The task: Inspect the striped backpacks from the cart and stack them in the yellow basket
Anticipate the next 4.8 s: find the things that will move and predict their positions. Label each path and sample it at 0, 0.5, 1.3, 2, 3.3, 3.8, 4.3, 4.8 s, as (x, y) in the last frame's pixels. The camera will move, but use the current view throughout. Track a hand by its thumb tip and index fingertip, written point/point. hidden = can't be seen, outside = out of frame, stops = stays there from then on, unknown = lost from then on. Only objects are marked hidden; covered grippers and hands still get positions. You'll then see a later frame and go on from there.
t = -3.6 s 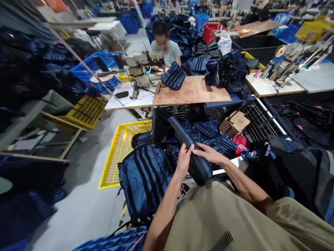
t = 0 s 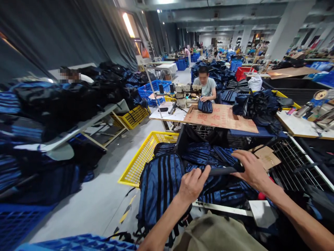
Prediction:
blue backpack with black stripes: (219, 180) (238, 177) (215, 188) (189, 172) (165, 198) (178, 210) (181, 197) (143, 142)
stack of blue striped backpacks: (162, 190) (162, 190) (162, 190) (162, 190) (162, 190) (165, 203) (166, 200) (135, 148)
left hand: (201, 174)/(210, 167) (198, 209)/(194, 207) (193, 182)/(200, 178) (147, 167)/(145, 166) (161, 187)/(155, 180) (149, 194)/(152, 197) (137, 194)/(145, 196) (114, 162)/(119, 162)
right hand: (230, 170)/(230, 161) (261, 144)/(259, 145) (226, 179)/(222, 175) (206, 156)/(210, 162) (200, 176)/(202, 176) (180, 185)/(183, 185) unknown

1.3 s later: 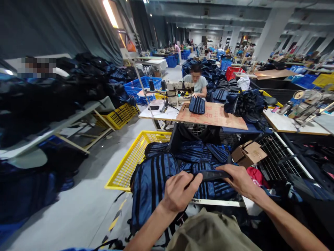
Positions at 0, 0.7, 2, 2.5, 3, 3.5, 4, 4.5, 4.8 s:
blue backpack with black stripes: (210, 184) (183, 170) (159, 199) (172, 209) (175, 196) (133, 142) (149, 167) stops
stack of blue striped backpacks: (156, 190) (156, 190) (156, 190) (158, 201) (158, 199) (124, 149) (149, 174) stops
left hand: (192, 178)/(199, 173) (143, 166)/(140, 165) (156, 187)/(149, 181) (142, 195)/(146, 199) (129, 197)/(138, 198) (101, 164)/(107, 164) (140, 197)/(138, 196) (158, 174)/(156, 172) (162, 169)/(159, 168)
right hand: (223, 173)/(218, 170) (203, 152)/(207, 158) (195, 174)/(197, 173) (175, 183)/(178, 184) unknown

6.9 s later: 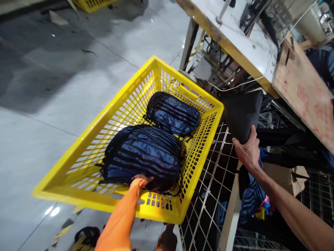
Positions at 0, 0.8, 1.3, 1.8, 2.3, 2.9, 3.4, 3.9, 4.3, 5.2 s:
stack of blue striped backpacks: (143, 165) (154, 166) hidden hidden hidden hidden hidden hidden hidden hidden
blue backpack with black stripes: (241, 171) (241, 171) (236, 169) (293, 230) outside outside outside hidden outside hidden
left hand: (153, 177)/(153, 173) (177, 175)/(178, 164) unknown
right hand: (234, 138)/(253, 127) (236, 134)/(252, 123) (257, 177)/(261, 172) (328, 243)/(313, 239) outside unknown

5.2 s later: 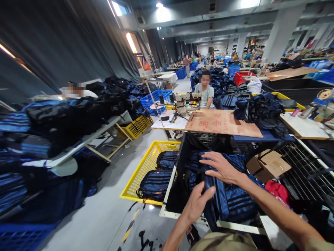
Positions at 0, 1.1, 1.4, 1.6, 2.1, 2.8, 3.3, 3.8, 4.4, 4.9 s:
blue backpack with black stripes: (224, 195) (187, 201) (183, 216) (207, 203) (234, 191) (215, 196) (204, 196) (217, 189) (186, 180) (175, 184)
left hand: (214, 186)/(215, 192) (182, 187)/(186, 179) (196, 191)/(192, 188) (192, 214)/(185, 213) (179, 208)/(178, 204) (188, 194)/(192, 187) (171, 187)/(172, 186) (170, 196)/(169, 193) (155, 178)/(154, 177) (178, 193)/(176, 188)
right hand: (206, 172)/(201, 163) (210, 175)/(210, 168) (210, 185)/(197, 181) (222, 174)/(211, 168) (246, 154)/(241, 148) (215, 188)/(210, 185) (215, 186)/(213, 189) (228, 165)/(224, 166) (204, 164)/(210, 173) (197, 160)/(204, 167)

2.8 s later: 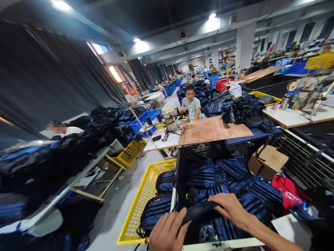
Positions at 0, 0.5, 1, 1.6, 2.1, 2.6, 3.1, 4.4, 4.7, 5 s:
blue backpack with black stripes: (201, 220) (188, 225) (197, 212) (166, 208) (148, 220) (166, 222) (169, 207) (176, 213) stops
blue backpack with black stripes: hidden hidden hidden hidden hidden (223, 202) (223, 202) (228, 189) (234, 187) (230, 197)
left hand: (183, 221)/(187, 212) (165, 218)/(166, 216) (166, 229)/(166, 224) (148, 212)/(149, 209) (179, 221)/(177, 214) (170, 244)/(166, 238) unknown
right hand: (212, 205)/(208, 203) (210, 203)/(211, 207) (220, 176)/(217, 178) (195, 181)/(205, 190) (191, 177)/(200, 183) unknown

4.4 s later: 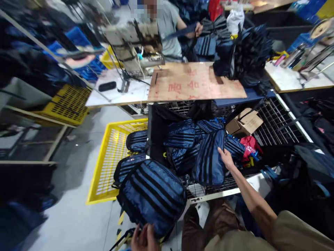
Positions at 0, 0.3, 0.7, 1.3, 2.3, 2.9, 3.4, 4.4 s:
blue backpack with black stripes: (210, 158) (222, 164) (220, 179) (211, 190) (251, 181) (211, 196) (249, 216) (215, 210)
right hand: (218, 147)/(216, 150) (247, 149)/(238, 148) (241, 161)/(235, 154) (219, 197)/(206, 189) (290, 175)/(267, 167) (228, 223)/(220, 212) (286, 224)/(280, 210) (265, 224)/(274, 212)

